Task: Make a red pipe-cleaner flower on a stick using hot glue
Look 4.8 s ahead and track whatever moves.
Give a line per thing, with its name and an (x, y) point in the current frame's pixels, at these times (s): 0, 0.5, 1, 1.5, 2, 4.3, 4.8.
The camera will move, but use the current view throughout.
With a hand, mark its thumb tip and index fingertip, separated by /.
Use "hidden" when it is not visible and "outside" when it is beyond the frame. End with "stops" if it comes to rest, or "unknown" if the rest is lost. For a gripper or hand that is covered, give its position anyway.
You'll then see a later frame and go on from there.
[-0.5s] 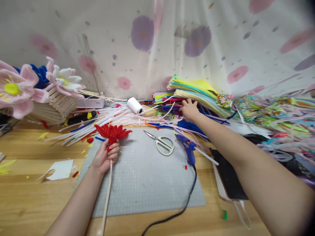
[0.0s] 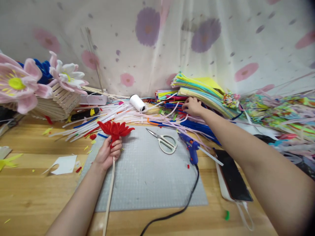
red pipe-cleaner flower on a stick: (115, 132) (113, 132) (115, 133) (103, 133) (111, 136) (111, 145) (112, 144)
white charging cable: (246, 216) (246, 216) (246, 216) hidden hidden (249, 217) (250, 209)
stack of multicolored pipe cleaners: (203, 91) (202, 93) (202, 100) stops
left hand: (114, 136)/(118, 137) (111, 135)/(114, 137) (114, 136)/(117, 138) (104, 135)/(108, 138) (106, 137)/(115, 141) (111, 148)/(108, 156) (111, 148)/(109, 155)
right hand: (184, 110)/(182, 110) (176, 103)/(175, 101) (157, 91)/(159, 89) (142, 106)/(138, 99) (140, 127)/(141, 123) (240, 197)/(252, 204) (249, 198)/(245, 197)

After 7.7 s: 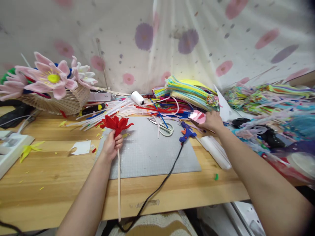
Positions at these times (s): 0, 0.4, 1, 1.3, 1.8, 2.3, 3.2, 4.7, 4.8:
red pipe-cleaner flower on a stick: (118, 127) (119, 127) (120, 117) (123, 122) (115, 124) (122, 118) (132, 109) (130, 122) (131, 123)
blue hot glue gun: (187, 132) (187, 132) (187, 132) (187, 132) (187, 132) (187, 132) (187, 132) (201, 138) (201, 139)
smartphone: (198, 118) (200, 122) (203, 124) stops
left hand: (118, 129)/(116, 136) (119, 129)/(117, 137) (119, 122)/(117, 125) (122, 128)/(119, 116) (116, 115)/(118, 113) unknown
right hand: (195, 124)/(206, 116) (190, 121)/(197, 114) (138, 109)/(133, 108) (136, 111)/(127, 111) (141, 116)/(137, 115) (147, 123)/(146, 120) (130, 133)/(133, 137) (198, 147)/(197, 143) (198, 147)/(197, 142)

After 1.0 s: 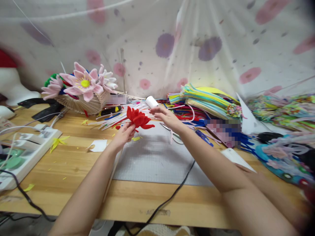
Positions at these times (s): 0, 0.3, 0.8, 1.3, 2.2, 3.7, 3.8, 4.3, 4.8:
red pipe-cleaner flower on a stick: (137, 120) (140, 125) (133, 127) (139, 122) (149, 113) (145, 126) (146, 127) (142, 124) (143, 126)
blue hot glue gun: (204, 138) (204, 138) (204, 138) (204, 138) (204, 138) (220, 150) (220, 151) (220, 156) (220, 156)
left hand: (136, 125)/(134, 128) (138, 131)/(137, 120) (135, 118)/(137, 117) unknown
right hand: (156, 114)/(150, 112) (154, 116)/(145, 115) (159, 121)/(154, 120) (163, 129)/(161, 125) (145, 137)/(148, 141) (215, 159)/(215, 155) (216, 160)/(215, 153) (194, 133)/(193, 132) (169, 115)/(167, 113)

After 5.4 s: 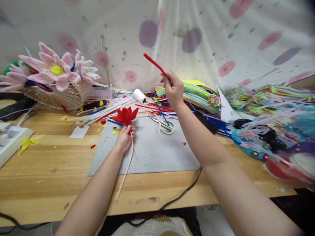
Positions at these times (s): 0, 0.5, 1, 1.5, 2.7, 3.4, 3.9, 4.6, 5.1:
red pipe-cleaner flower on a stick: (127, 118) (132, 120) (136, 120) (139, 121) (136, 119) (135, 117) (141, 118) (142, 120) (143, 120)
blue hot glue gun: (201, 140) (201, 140) (201, 140) (201, 140) (201, 140) (200, 144) (203, 132) (172, 126) (166, 131)
long red pipe cleaner: (157, 67) (161, 131) (165, 132) (167, 132) (167, 152) (166, 148) stops
left hand: (131, 125)/(132, 127) (136, 129)/(134, 131) (141, 127)/(138, 132) (138, 126)/(142, 132) (139, 126)/(140, 128) (140, 129)/(140, 126) (141, 129)/(141, 129) (140, 130)/(144, 128) (139, 129)/(144, 129)
right hand: (163, 79)/(157, 77) (151, 129)/(146, 127) (154, 129)/(151, 128) (154, 130)/(150, 128) (150, 149)/(149, 142) (187, 129)/(191, 133) (203, 136)/(210, 137) (171, 132)/(170, 129) (163, 135)/(163, 138)

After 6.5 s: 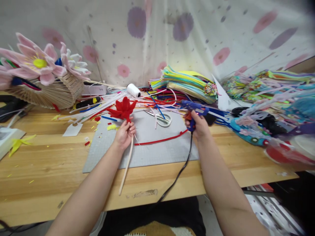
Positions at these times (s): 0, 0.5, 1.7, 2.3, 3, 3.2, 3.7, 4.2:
red pipe-cleaner flower on a stick: (124, 112) (122, 110) (115, 106) (113, 106) (144, 78) (150, 82) (136, 72) (80, 57)
blue hot glue gun: (193, 111) (199, 121) (194, 124) (193, 121) stops
beige pipe cleaner: hidden hidden hidden hidden (165, 88) (166, 89) (160, 84) (132, 81)
left hand: (132, 122)/(132, 118) (128, 121)/(129, 117) (123, 116)/(123, 112) (121, 115)/(121, 112) (163, 85)/(152, 85) (166, 89)/(157, 87) (152, 82)/(143, 81) (108, 72)/(96, 72)
right hand: (190, 112)/(186, 116) (192, 124)/(195, 122) (185, 121)/(187, 125) (170, 87)/(170, 87) (168, 88)/(168, 89) (168, 89)/(168, 90) (171, 86)/(171, 86) (173, 86)/(171, 87)

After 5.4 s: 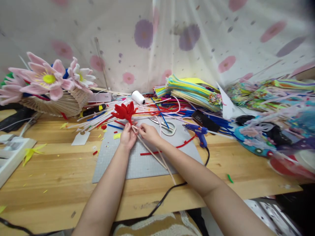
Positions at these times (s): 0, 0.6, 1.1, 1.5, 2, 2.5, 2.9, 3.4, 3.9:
red pipe-cleaner flower on a stick: (125, 113) (129, 111) (128, 113) (125, 115) (128, 116) (128, 118) stops
beige pipe cleaner: (160, 155) (159, 153) (157, 156) (157, 156) (155, 152) (159, 153) (159, 125) (162, 151) (162, 154)
left hand: (130, 124)/(132, 121) (131, 122)/(135, 121) (133, 124)/(135, 121) (133, 125)/(132, 124) (132, 121)/(134, 124) (136, 123)/(137, 125) (136, 124)/(138, 126) (135, 125)/(136, 129) (140, 130)/(140, 130)
right hand: (138, 129)/(139, 132) (138, 130)/(139, 132) (134, 129)/(136, 131) (134, 129)/(134, 129) (137, 129)/(139, 132) (141, 130)/(143, 133) (140, 131)/(142, 133) (147, 129)/(147, 132) (139, 134)/(141, 136)

